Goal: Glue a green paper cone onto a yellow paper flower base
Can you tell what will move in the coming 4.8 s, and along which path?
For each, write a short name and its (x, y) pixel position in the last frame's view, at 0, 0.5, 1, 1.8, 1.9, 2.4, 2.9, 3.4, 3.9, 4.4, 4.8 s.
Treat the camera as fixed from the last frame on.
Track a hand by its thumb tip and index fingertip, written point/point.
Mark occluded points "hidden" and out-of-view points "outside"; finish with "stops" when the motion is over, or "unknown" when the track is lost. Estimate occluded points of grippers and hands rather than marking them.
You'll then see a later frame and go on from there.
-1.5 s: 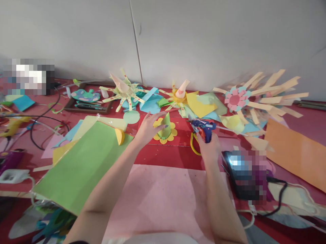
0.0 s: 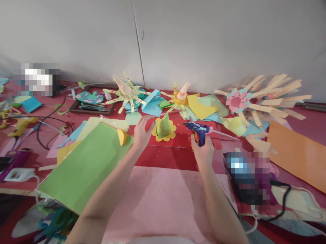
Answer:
blue hot glue gun: (199, 130) (191, 131) (197, 132) (195, 133) (194, 134) (194, 134) (194, 133) (197, 133) (201, 133) (200, 133) (196, 135)
left hand: (154, 122)/(155, 118) (159, 134)/(161, 134) (165, 140)/(165, 139) (166, 142)/(163, 138) (166, 142)/(163, 137) (166, 140)/(164, 137) (166, 138)/(163, 139) (163, 138)/(164, 139) (160, 137)/(165, 136) (164, 140)/(167, 137) (162, 137)/(166, 133)
right hand: (192, 135)/(198, 137) (184, 138)/(190, 136) (190, 138)/(197, 139) (188, 141)/(196, 138) (189, 141)/(196, 139) (188, 141)/(196, 139) (188, 140)/(196, 138) (189, 140)/(197, 140) (194, 139)/(202, 142) (193, 140)/(201, 141) (192, 143)/(197, 142)

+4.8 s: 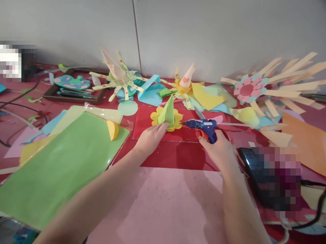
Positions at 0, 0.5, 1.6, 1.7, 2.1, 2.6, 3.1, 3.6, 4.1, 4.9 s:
blue hot glue gun: (205, 126) (197, 128) (193, 128) (193, 128) (193, 128) (196, 127) (198, 127) (200, 126) (204, 126) (220, 124)
left hand: (162, 130)/(167, 125) (161, 128)/(163, 125) (161, 128)/(163, 126) (161, 128)/(163, 126) (161, 128)/(163, 126) (161, 128)/(163, 126) (161, 128)/(163, 127) (161, 128)/(163, 127) (161, 129)/(164, 127) (165, 134)/(170, 134)
right hand: (200, 136)/(206, 136) (193, 139)/(199, 134) (190, 139)/(196, 133) (190, 139)/(196, 134) (191, 139)/(196, 134) (193, 137)/(199, 133) (195, 137)/(201, 133) (197, 136)/(203, 131) (196, 135)/(207, 131) (214, 129)/(224, 132)

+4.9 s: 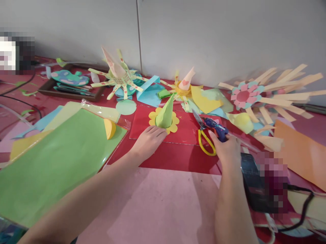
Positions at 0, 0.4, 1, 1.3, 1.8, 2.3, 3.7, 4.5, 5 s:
left hand: (162, 136)/(167, 135) (160, 129)/(160, 126) (157, 129)/(160, 129) (161, 131)/(161, 121) (172, 142)/(172, 135) (170, 141)/(172, 135) (166, 138)/(165, 131) (167, 138)/(166, 128) (162, 132)/(162, 134)
right hand: (210, 132)/(220, 136) (191, 130)/(189, 125) (177, 135)/(173, 124) (176, 135)/(173, 125) (177, 136)/(173, 125) (176, 137)/(171, 127) (174, 137)/(173, 126) (178, 135)/(177, 124) (183, 133)/(180, 124)

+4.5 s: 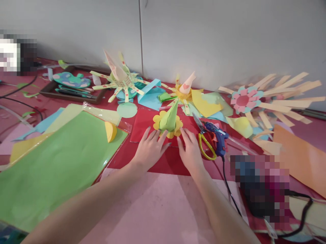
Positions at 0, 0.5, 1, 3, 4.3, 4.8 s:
blue hot glue gun: (219, 135) (219, 135) (217, 133) (210, 130) (194, 134) (194, 134)
left hand: (168, 142)/(167, 132) (163, 136)/(163, 138) (168, 124)/(165, 112) (165, 139)/(167, 139) (162, 134)/(164, 135) (162, 134)/(164, 135)
right hand: (178, 139)/(178, 128) (183, 137)/(180, 128) (224, 135)/(224, 138) (205, 136)/(212, 133) (192, 143)/(198, 139) (194, 143)/(197, 139)

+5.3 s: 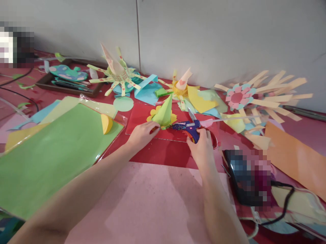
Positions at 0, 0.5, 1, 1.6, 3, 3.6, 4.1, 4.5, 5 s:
blue hot glue gun: (190, 127) (192, 126) (193, 125) (214, 128) (214, 131) stops
left hand: (157, 128)/(159, 129) (157, 128)/(159, 129) (157, 128)/(159, 129) (160, 129)/(159, 129) (157, 128)/(151, 115) stops
right hand: (190, 136)/(194, 132) (192, 136)/(196, 131) (192, 134)/(198, 129) (210, 131)/(217, 132) (165, 139)/(168, 125) (162, 142)/(163, 130) (162, 140)/(164, 130) (164, 139)/(166, 129) (161, 140)/(162, 129)

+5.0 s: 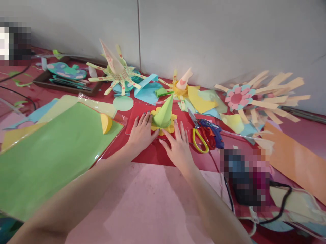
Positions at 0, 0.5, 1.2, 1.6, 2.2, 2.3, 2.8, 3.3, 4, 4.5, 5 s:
right hand: (161, 141)/(162, 129) (169, 136)/(170, 128) (168, 136)/(170, 127) (164, 138)/(166, 129) (168, 137)/(167, 130) (170, 136)/(169, 129) (199, 127)/(194, 125) (207, 126)/(200, 125) (204, 127)/(197, 126) (202, 128)/(195, 126) (200, 128)/(193, 127)

